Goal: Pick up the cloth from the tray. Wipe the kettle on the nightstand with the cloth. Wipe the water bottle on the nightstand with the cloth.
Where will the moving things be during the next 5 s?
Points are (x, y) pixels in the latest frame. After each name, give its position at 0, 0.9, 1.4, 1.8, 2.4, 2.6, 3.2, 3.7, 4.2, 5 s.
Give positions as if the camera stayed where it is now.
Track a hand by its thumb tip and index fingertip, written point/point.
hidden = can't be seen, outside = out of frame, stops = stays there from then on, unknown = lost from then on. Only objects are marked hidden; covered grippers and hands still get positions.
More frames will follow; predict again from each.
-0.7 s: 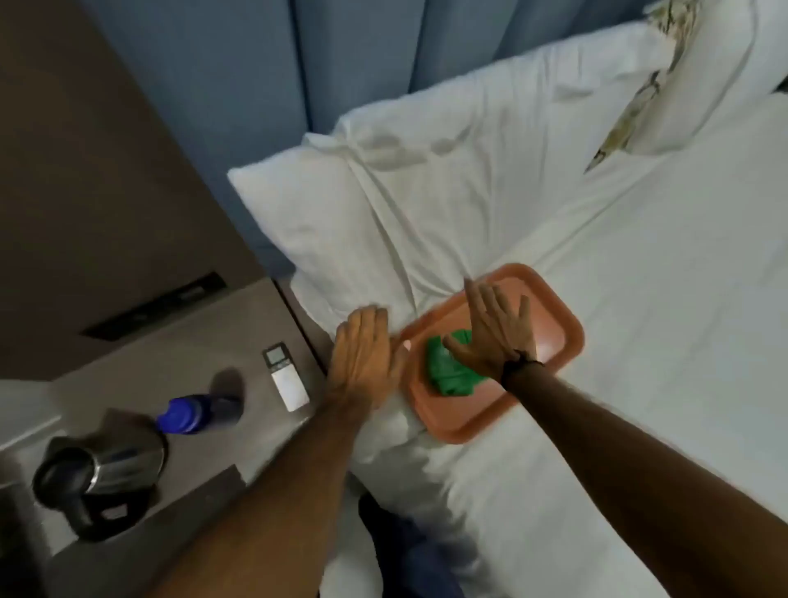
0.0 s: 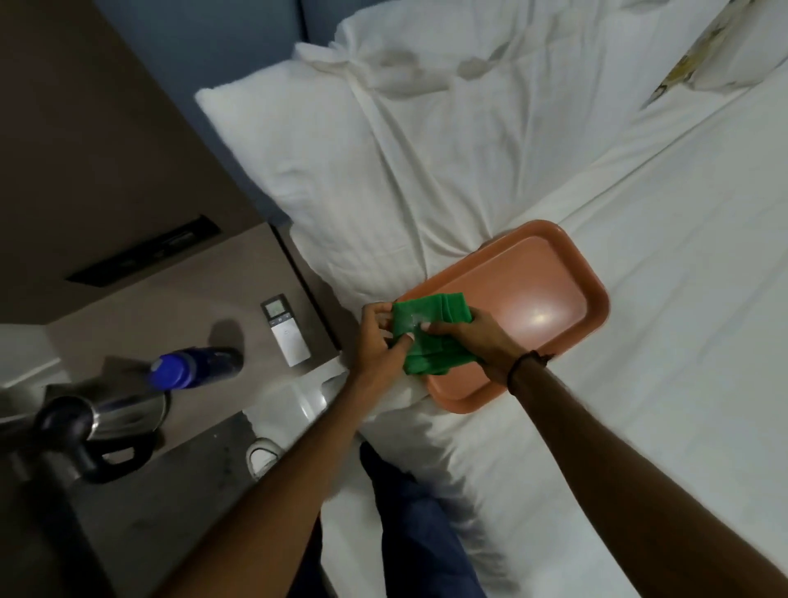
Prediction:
green cloth: (432, 332) (144, 435) (96, 418) (57, 410) (111, 412) (160, 428) (226, 424) (271, 371) (241, 345) (236, 380)
steel kettle with black lid and handle: (101, 422) (89, 413) (51, 429) (32, 442) (33, 435) (55, 417) (90, 419) (98, 418) stops
left hand: (408, 337)/(396, 310) (86, 441)/(105, 441) outside/(40, 456) outside/(1, 478) outside/(13, 477) (2, 454)/(48, 460) (82, 455)/(71, 472) (209, 371)/(180, 344) (199, 380)/(178, 352) (198, 379)/(178, 350)
right hand: (424, 327)/(432, 316) (143, 435)/(163, 409) (103, 435)/(113, 411) (86, 424)/(79, 397) (127, 421)/(129, 411) (166, 435)/(172, 419) (221, 430)/(237, 409) (272, 380)/(283, 361) (238, 354)/(243, 346) (238, 382)/(244, 367)

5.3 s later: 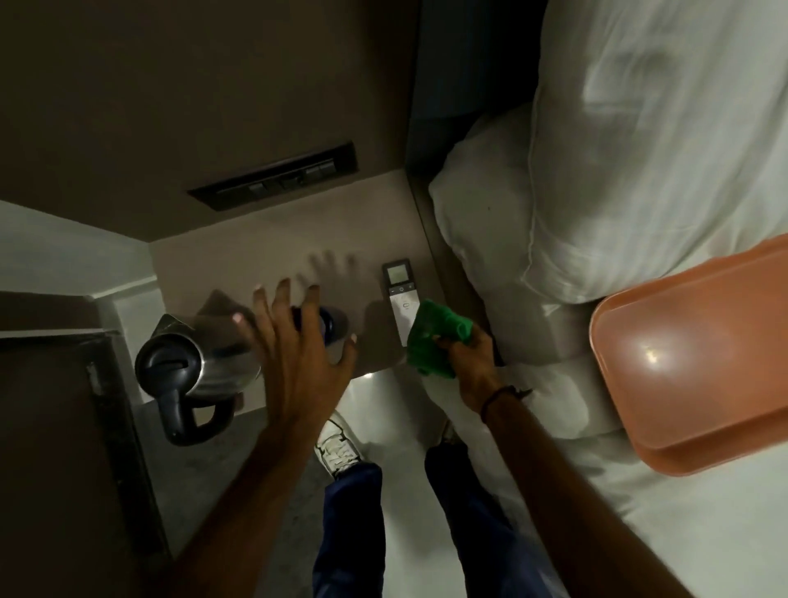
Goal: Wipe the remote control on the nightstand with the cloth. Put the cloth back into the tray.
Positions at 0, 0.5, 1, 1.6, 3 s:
green cloth: (435, 337) (428, 269) (407, 284) (395, 259) (644, 332)
left hand: (350, 339)/(315, 296) (422, 315)/(392, 298) (419, 322)/(396, 304) (415, 322)/(393, 317) (616, 361)/(595, 338)
right hand: (437, 342)/(447, 321) (438, 278)/(433, 259) (423, 283)/(406, 279) (406, 264)/(397, 258) (664, 337)/(679, 302)

